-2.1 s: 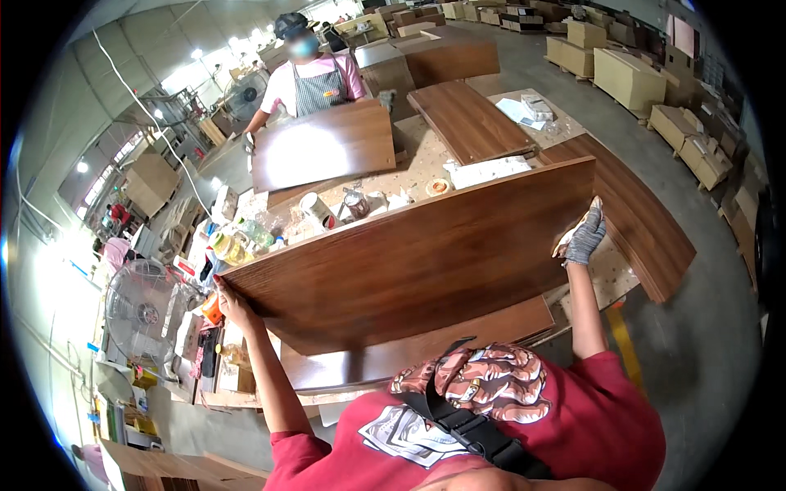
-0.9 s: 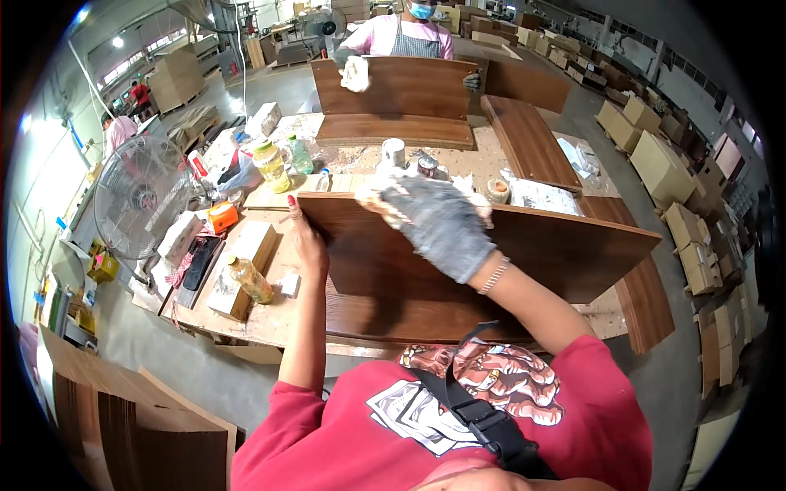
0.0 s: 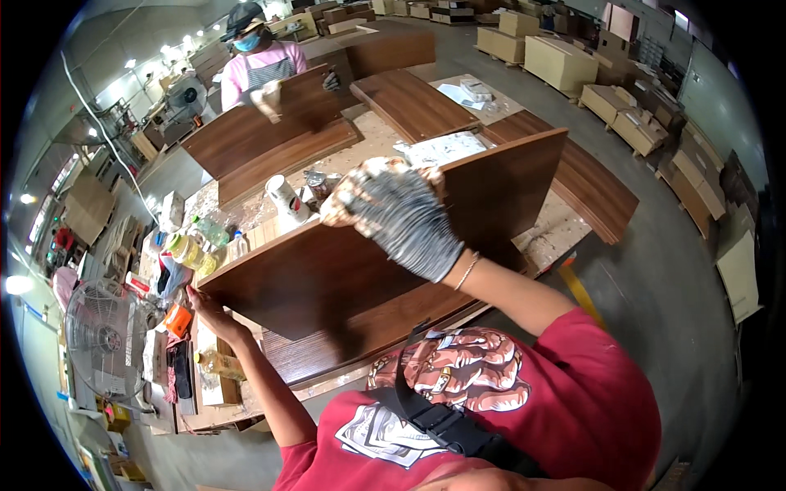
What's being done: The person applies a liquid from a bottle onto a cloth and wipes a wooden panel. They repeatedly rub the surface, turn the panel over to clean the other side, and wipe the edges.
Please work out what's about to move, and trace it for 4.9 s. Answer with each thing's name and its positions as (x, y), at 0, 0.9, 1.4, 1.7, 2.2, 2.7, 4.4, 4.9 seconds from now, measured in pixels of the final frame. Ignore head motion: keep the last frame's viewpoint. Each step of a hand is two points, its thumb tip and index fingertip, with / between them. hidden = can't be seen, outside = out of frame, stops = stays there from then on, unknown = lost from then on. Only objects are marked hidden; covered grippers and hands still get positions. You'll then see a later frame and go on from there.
dark brown wooden panel: (381, 255) (412, 241) (396, 262) (400, 278) (408, 294) (418, 290) (383, 285) (403, 266)
stained white cloth: (362, 187) (550, 138) (534, 219) (517, 250) hidden hidden (556, 210) (354, 339)
left hand: (194, 290)/(197, 274) (192, 291)/(203, 285) (185, 318)/(189, 304) (185, 340)/(187, 324) (222, 377)/(232, 383) (246, 387)/(258, 394) (291, 404)/(301, 399) (267, 422)/(275, 415)
right hand: (365, 218)/(350, 193) (559, 137)/(556, 127) (545, 197)/(537, 192) (543, 228)/(536, 223) (564, 228)/(557, 218) (547, 231)/(542, 227) (555, 187)/(543, 189) (358, 370)/(340, 364)

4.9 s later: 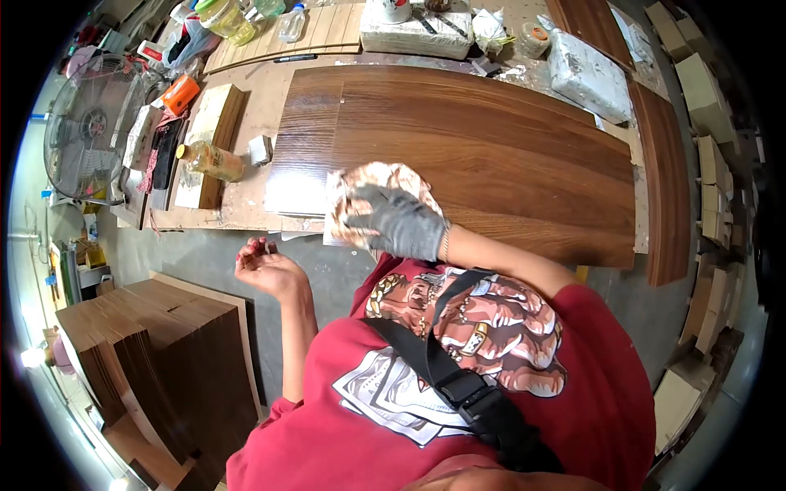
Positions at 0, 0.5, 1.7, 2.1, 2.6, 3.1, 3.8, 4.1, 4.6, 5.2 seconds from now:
dark brown wooden panel: (485, 166) (485, 166) (509, 184) (516, 168) (496, 170) (499, 165) (503, 161) (490, 157) (497, 161) (496, 155)
stained white cloth: (375, 196) (415, 117) (630, 249) (442, 153) (565, 132) (604, 164) (578, 200) (554, 207) (522, 212) (495, 208)
left hand: (235, 259)/(246, 253) (239, 218)/(254, 210) (366, 124)/(363, 99) (358, 122)/(354, 99) (364, 126)/(361, 104) (371, 120)/(371, 99) (346, 122)/(346, 103) (346, 120)/(347, 101) stops
right hand: (362, 236)/(345, 219) (409, 134)/(404, 107) (631, 238)/(637, 232) (429, 171)/(426, 146) (562, 127)/(564, 123) (602, 157)/(610, 146) (556, 187)/(566, 171) (541, 198)/(548, 180) (511, 228)/(517, 203) (484, 213)/(490, 203)

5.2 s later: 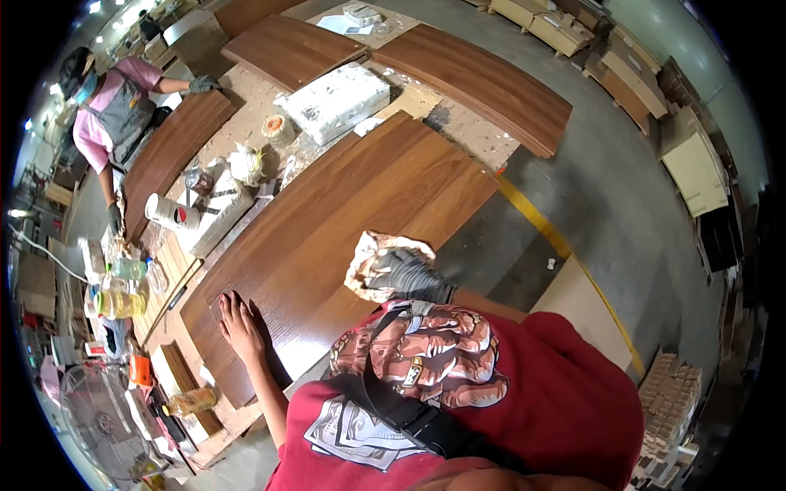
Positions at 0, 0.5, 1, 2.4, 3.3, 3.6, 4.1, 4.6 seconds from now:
dark brown wooden panel: (344, 227) (335, 250) (332, 249) (357, 220) stops
stained white cloth: (378, 261) (422, 129) (322, 177) (352, 291) (309, 194) (289, 320) (324, 322) (343, 272)
plastic bottle with yellow cap and orange label: (194, 401) (194, 401) (194, 401) (196, 388) (227, 428) (217, 434) (248, 408) (306, 328)
left hand: (244, 308)/(230, 294) (279, 352)/(257, 340) (306, 395)/(303, 395) (214, 372)/(187, 405) (225, 426)/(211, 437) (231, 433)/(202, 444) (267, 407)/(226, 409) (332, 344)/(292, 326)
right hand: (375, 274)/(374, 261) (413, 130)/(410, 115) (321, 193)/(306, 176) (392, 311)/(366, 320) (318, 215)/(296, 201) (306, 334)/(279, 330) (331, 304)/(319, 303) (340, 247)/(322, 256)

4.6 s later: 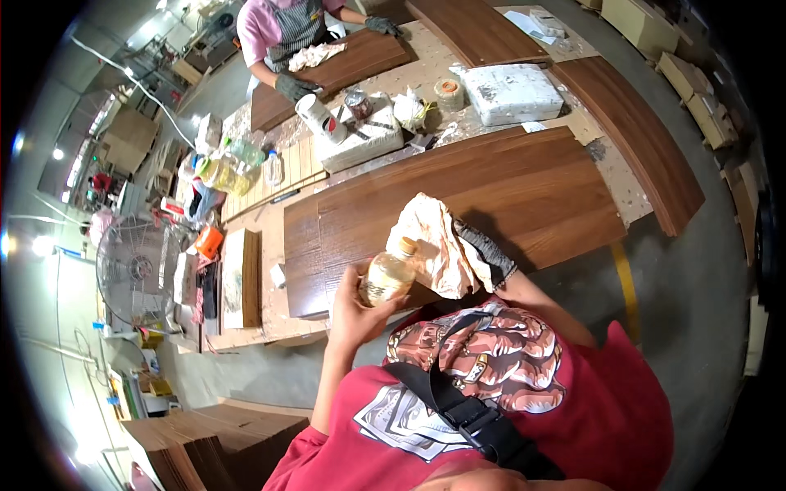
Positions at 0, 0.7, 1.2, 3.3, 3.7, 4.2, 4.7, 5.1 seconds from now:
dark brown wooden panel: (467, 203) (467, 203) (467, 203) (467, 203) (467, 203) (498, 207) (487, 209) (512, 175)
stained white cloth: (440, 245) (433, 254) (431, 258) (421, 201) (471, 200) (598, 175) (587, 182) (620, 157)
plastic bottle with yellow cap and orange label: (388, 275) (394, 268) (391, 269) (256, 306) stops
left hand: (401, 299)/(376, 268) (399, 286)/(376, 256) (393, 285)/(374, 256) (285, 311)/(268, 320) (323, 259)/(298, 265) (350, 229)/(333, 235) (339, 234)/(330, 234) (284, 203)/(286, 209)
right hand: (447, 223)/(428, 224) (444, 236)/(423, 236) (449, 236)/(428, 235) (443, 170)/(414, 188) (472, 201)/(452, 187) (587, 167)/(595, 144) (597, 164)/(599, 167) (630, 135)/(623, 131)

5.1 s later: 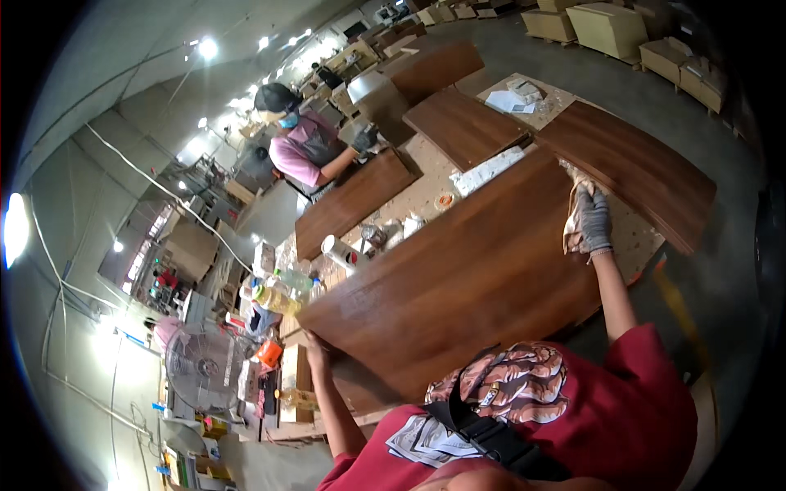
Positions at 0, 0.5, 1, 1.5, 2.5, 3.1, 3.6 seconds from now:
dark brown wooden panel: (454, 288) (437, 289) (444, 300) (408, 317) (433, 298) (451, 282) (443, 282)
stained white cloth: (575, 215) (580, 216) (588, 156) (338, 309) (439, 221) (615, 155) (584, 260)
left hand: (300, 336)/(308, 338) (267, 354)/(271, 344) (245, 355)/(245, 344) (265, 339)/(266, 328) (252, 339)/(260, 330) (249, 342)/(254, 332) (242, 345)/(250, 334)
right hand: (575, 187)/(573, 184) (596, 189)/(593, 178) (598, 174)/(591, 159) (344, 316)/(325, 290) (432, 231)/(444, 210) (606, 126)/(597, 119) (598, 244)/(597, 231)

